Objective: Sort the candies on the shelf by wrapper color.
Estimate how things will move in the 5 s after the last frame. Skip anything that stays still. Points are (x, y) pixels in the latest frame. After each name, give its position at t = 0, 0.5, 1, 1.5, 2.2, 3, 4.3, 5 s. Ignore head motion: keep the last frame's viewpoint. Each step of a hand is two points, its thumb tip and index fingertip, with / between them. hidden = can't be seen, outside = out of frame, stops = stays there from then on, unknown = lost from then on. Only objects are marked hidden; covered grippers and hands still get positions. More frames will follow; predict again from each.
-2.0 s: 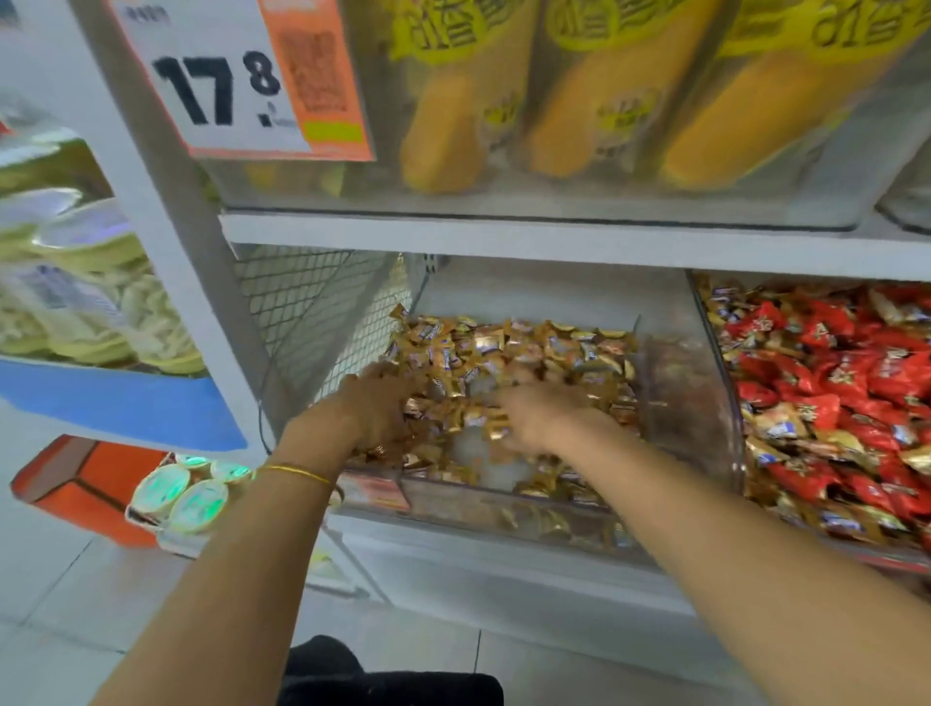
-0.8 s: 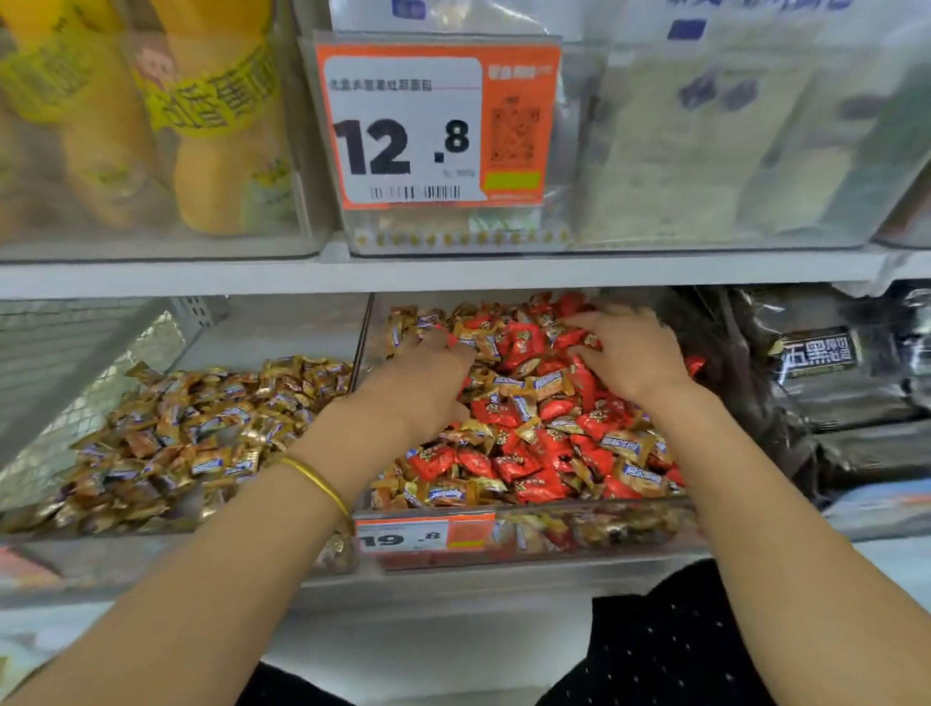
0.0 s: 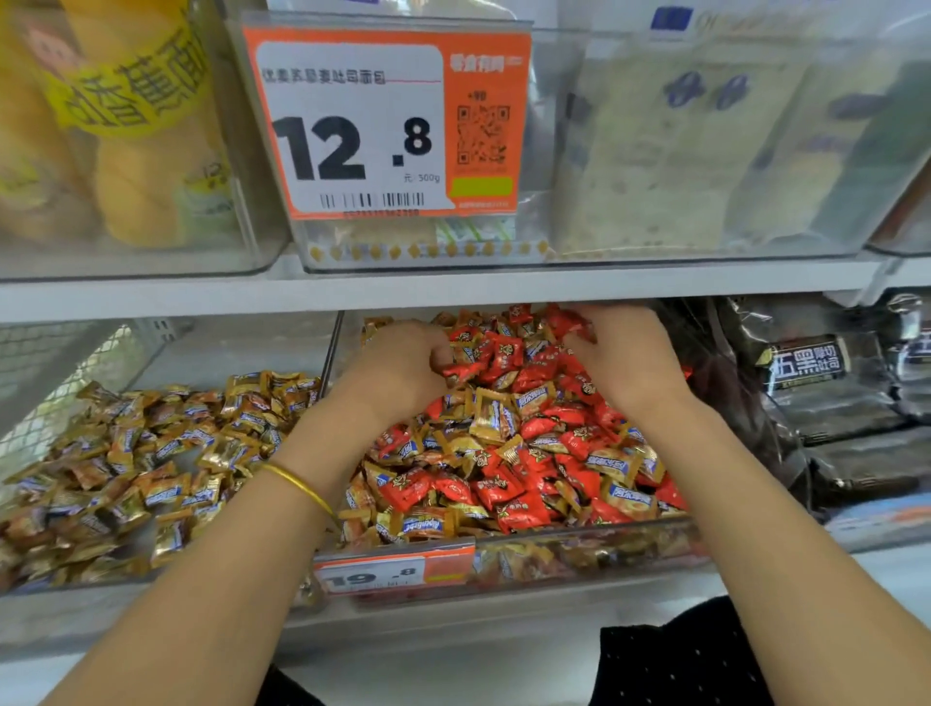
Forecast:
bunch of gold-wrapped candies: hidden hidden hidden hidden hidden (432, 355) (124, 460) hidden
bunch of gold-wrapped candies: hidden hidden hidden (544, 359) (483, 417) (512, 356) (171, 438) hidden
left hand: (437, 376)/(448, 369) (508, 336)/(509, 325) (410, 419)/(422, 383) (489, 441)/(477, 370) (470, 447)/(463, 397) (449, 360)/(432, 318) (157, 453)/(145, 436) (347, 381)/(372, 367)
right hand: (567, 330)/(558, 299) (537, 337)/(540, 298) (473, 431)/(464, 396) (535, 365)/(515, 369) (480, 430)/(477, 387) (505, 366)/(509, 333) (180, 451)/(183, 410) (446, 394)/(415, 386)

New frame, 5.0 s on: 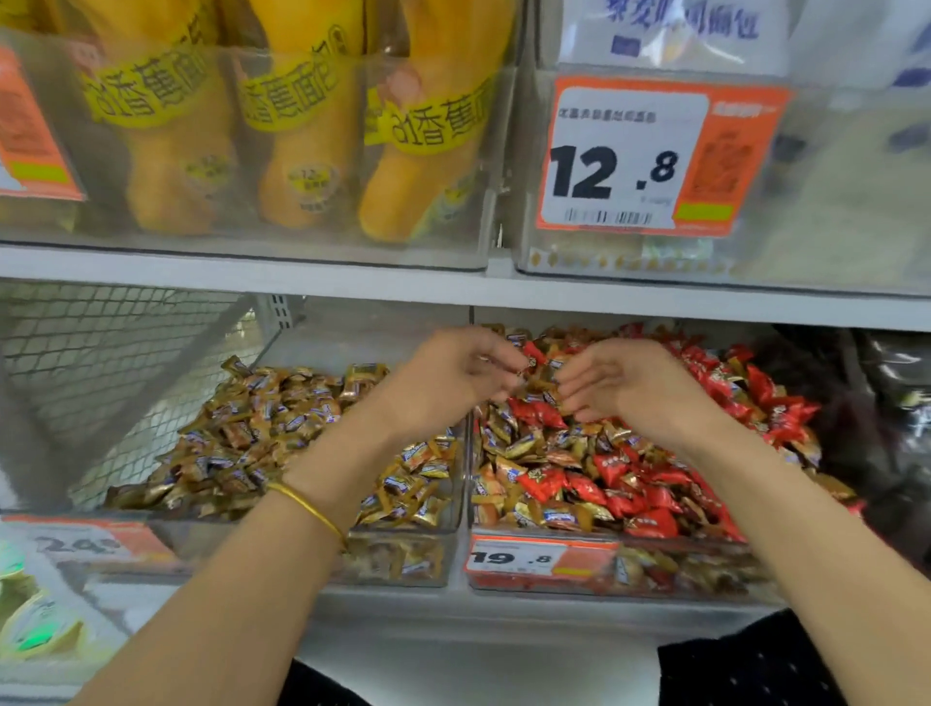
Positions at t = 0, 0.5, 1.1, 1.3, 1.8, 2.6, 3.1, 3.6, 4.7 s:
bunch of gold-wrapped candies: hidden hidden (518, 400) (591, 370) (604, 380) (593, 389) (510, 375) hidden hidden
left hand: (502, 375)/(523, 365) (489, 362)/(520, 364) (497, 352)/(525, 352) (562, 366)/(573, 337) (591, 374)/(578, 371) (589, 380)/(582, 377) (463, 349)/(466, 364) (371, 352)/(373, 330) (552, 391)/(559, 368)
right hand: (583, 399)/(558, 388) (494, 434)/(483, 392) (519, 416)/(510, 372) (575, 390)/(571, 351) (616, 419)/(593, 360) (581, 369)/(566, 353) (500, 365)/(496, 378) (411, 377)/(395, 336) (600, 390)/(589, 369)

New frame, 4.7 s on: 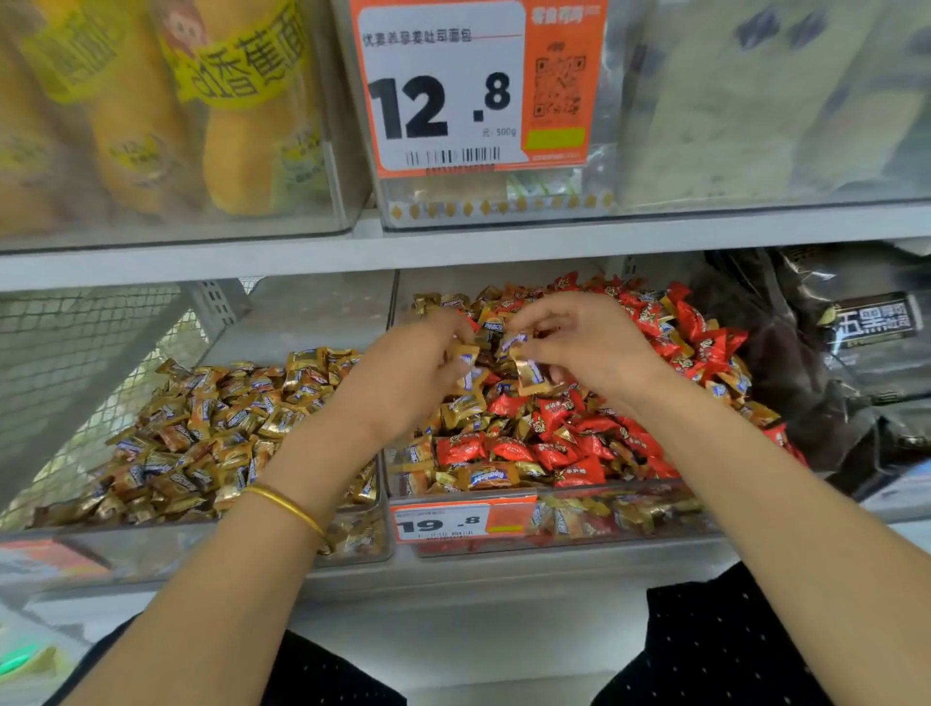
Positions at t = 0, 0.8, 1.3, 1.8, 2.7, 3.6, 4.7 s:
bunch of gold-wrapped candies: (465, 364) hidden hidden hidden (476, 329) hidden hidden
bunch of gold-wrapped candies: (525, 364) (573, 332) (529, 355) (528, 344) (527, 321) hidden hidden
left hand: (469, 353)/(476, 329) (490, 408)/(470, 382) (462, 412)/(466, 386) (463, 420)/(463, 398) (480, 327)/(475, 321) (277, 342)/(297, 329) (456, 366)/(491, 355)
right hand: (520, 346)/(507, 326) (532, 337)/(526, 340) (543, 337)/(549, 359) (500, 384)/(473, 379) (530, 315)/(524, 327) (371, 341)/(348, 340) (504, 462)/(489, 442)

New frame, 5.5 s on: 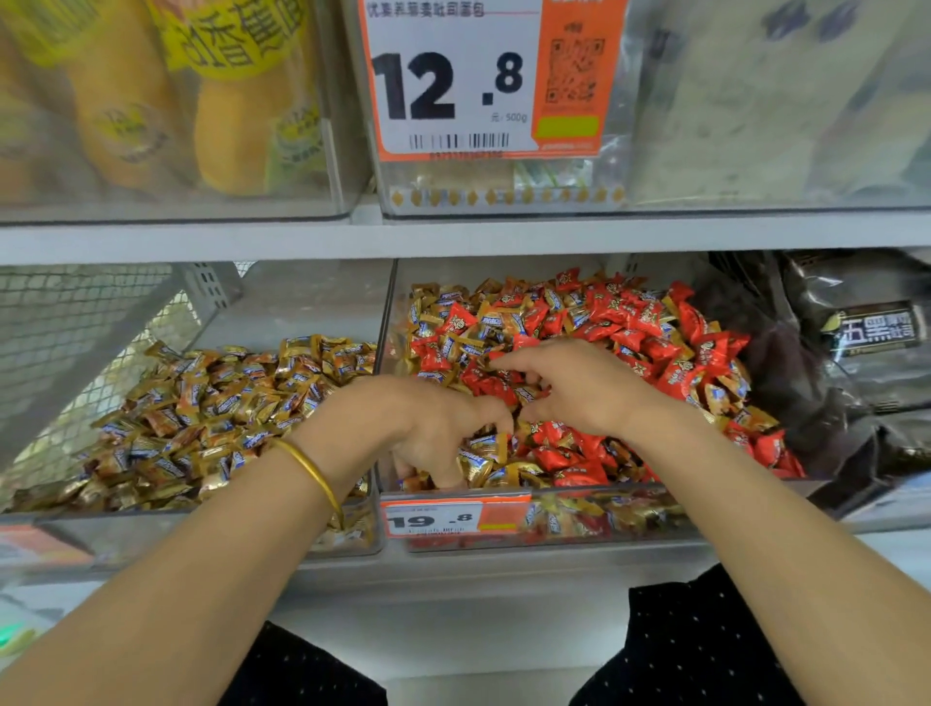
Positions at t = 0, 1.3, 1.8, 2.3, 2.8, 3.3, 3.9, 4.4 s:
bunch of gold-wrapped candies: hidden (483, 366) (462, 358) (436, 335) (261, 392) hidden hidden hidden
gold-wrapped candy: hidden hidden hidden (533, 353) (299, 397) hidden hidden hidden
left hand: (461, 489)/(511, 426) (495, 345)/(504, 326) (462, 336)/(466, 332) (441, 310)/(466, 298) (263, 360)/(290, 335) (367, 353)/(404, 327) (377, 350)/(407, 325) (380, 328)/(415, 307)
right hand: (513, 408)/(482, 348) (505, 326)/(506, 326) (503, 444)/(515, 395) (509, 372)/(519, 363) (278, 387)/(276, 331) (415, 460)/(397, 408) (397, 465)/(402, 407) (443, 374)/(440, 370)

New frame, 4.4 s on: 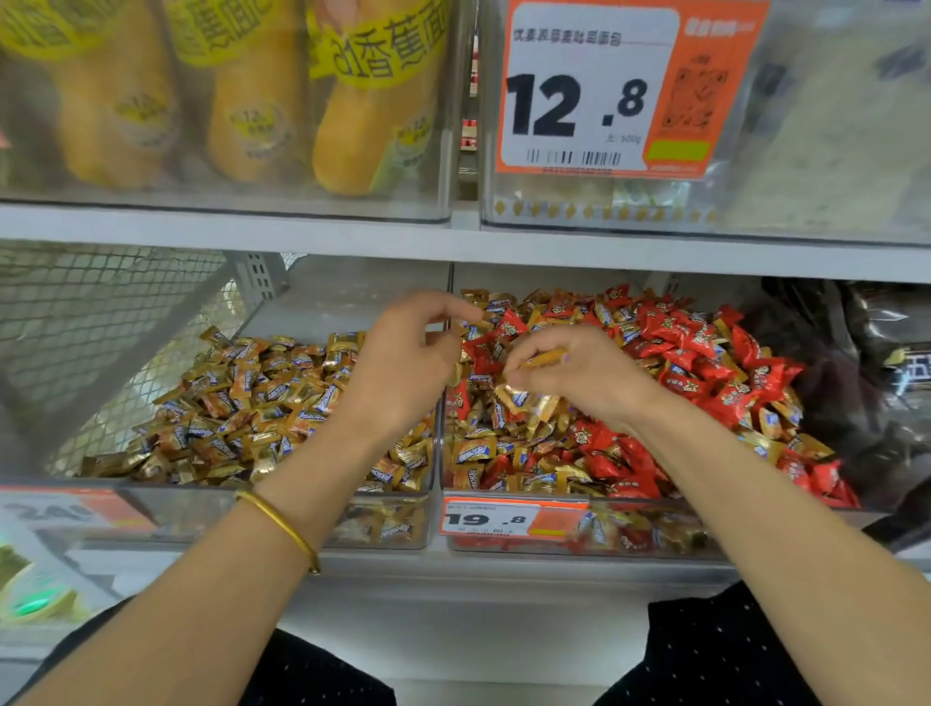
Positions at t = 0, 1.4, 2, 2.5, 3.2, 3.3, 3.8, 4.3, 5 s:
bunch of gold-wrapped candies: (532, 381) (651, 362) (639, 354) (638, 333) (349, 327) (351, 340) hidden hidden hidden
bunch of gold-wrapped candies: hidden (576, 467) (550, 388) (524, 315) (286, 366) (280, 371) hidden hidden hidden
left hand: (450, 328)/(487, 311) (607, 489)/(589, 467) (568, 391)/(563, 363) (532, 312)/(533, 297) (281, 362)/(300, 342) (267, 365)/(288, 335) (278, 337)/(307, 315) (438, 312)/(467, 281) (484, 306)/(513, 282)
right hand: (502, 378)/(499, 373) (635, 331)/(634, 326) (630, 323)/(631, 316) (633, 299)/(621, 302) (329, 306)/(335, 297) (329, 316)/(327, 312) (386, 318)/(378, 304) (499, 285)/(495, 301) (555, 394)/(531, 373)

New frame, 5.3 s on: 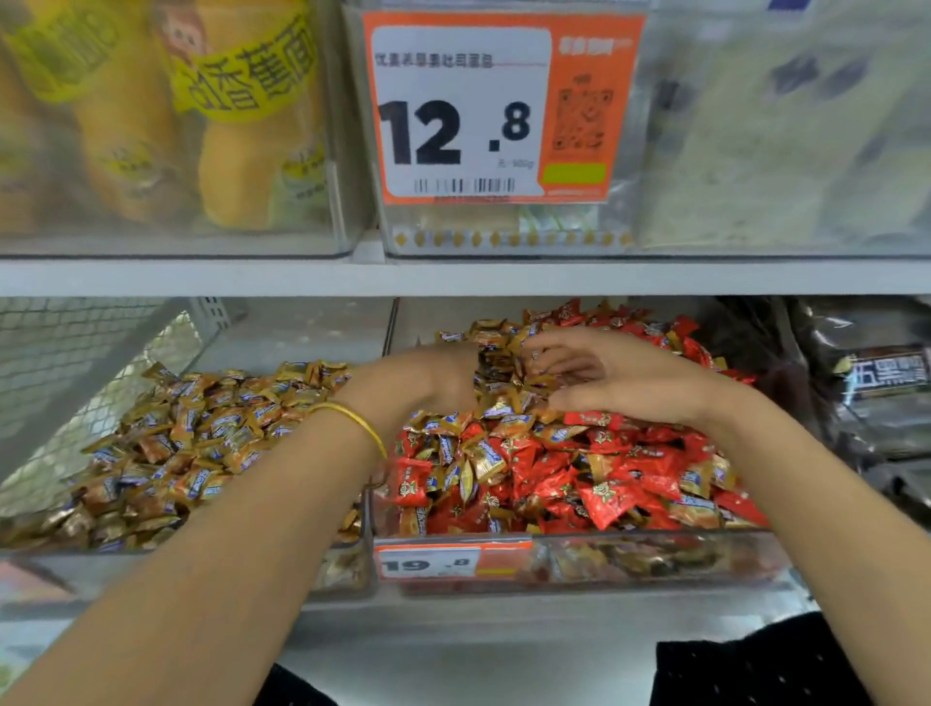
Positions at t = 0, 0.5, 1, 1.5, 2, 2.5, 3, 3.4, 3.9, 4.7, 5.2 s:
bunch of gold-wrapped candies: hidden (486, 389) (475, 338) (390, 348) (215, 395) hidden hidden hidden hidden hidden hidden
bunch of gold-wrapped candies: hidden (519, 381) (526, 340) (527, 347) (285, 351) hidden hidden hidden hidden hidden hidden
bunch of gold-wrapped candies: hidden hidden hidden hidden hidden hidden hidden hidden (428, 372) (546, 348) (583, 346)
left hand: (476, 387)/(472, 368) (499, 407)/(487, 367) (484, 337)/(487, 336) (392, 316)/(399, 309) (226, 361)/(237, 355) (216, 354)/(244, 340) (385, 334)/(394, 306) (395, 340)/(406, 310) (394, 341)/(408, 315) (442, 327)/(471, 289) (557, 370)/(516, 331)
right hand: (543, 402)/(515, 347) (503, 408)/(496, 358) (511, 348)/(514, 327) (509, 313)/(516, 305) (261, 351)/(269, 326) (366, 359)/(338, 340) (413, 371)/(413, 331) (406, 403)/(412, 355) (419, 392)/(411, 360) (522, 318)/(526, 317) (572, 310)/(571, 303)

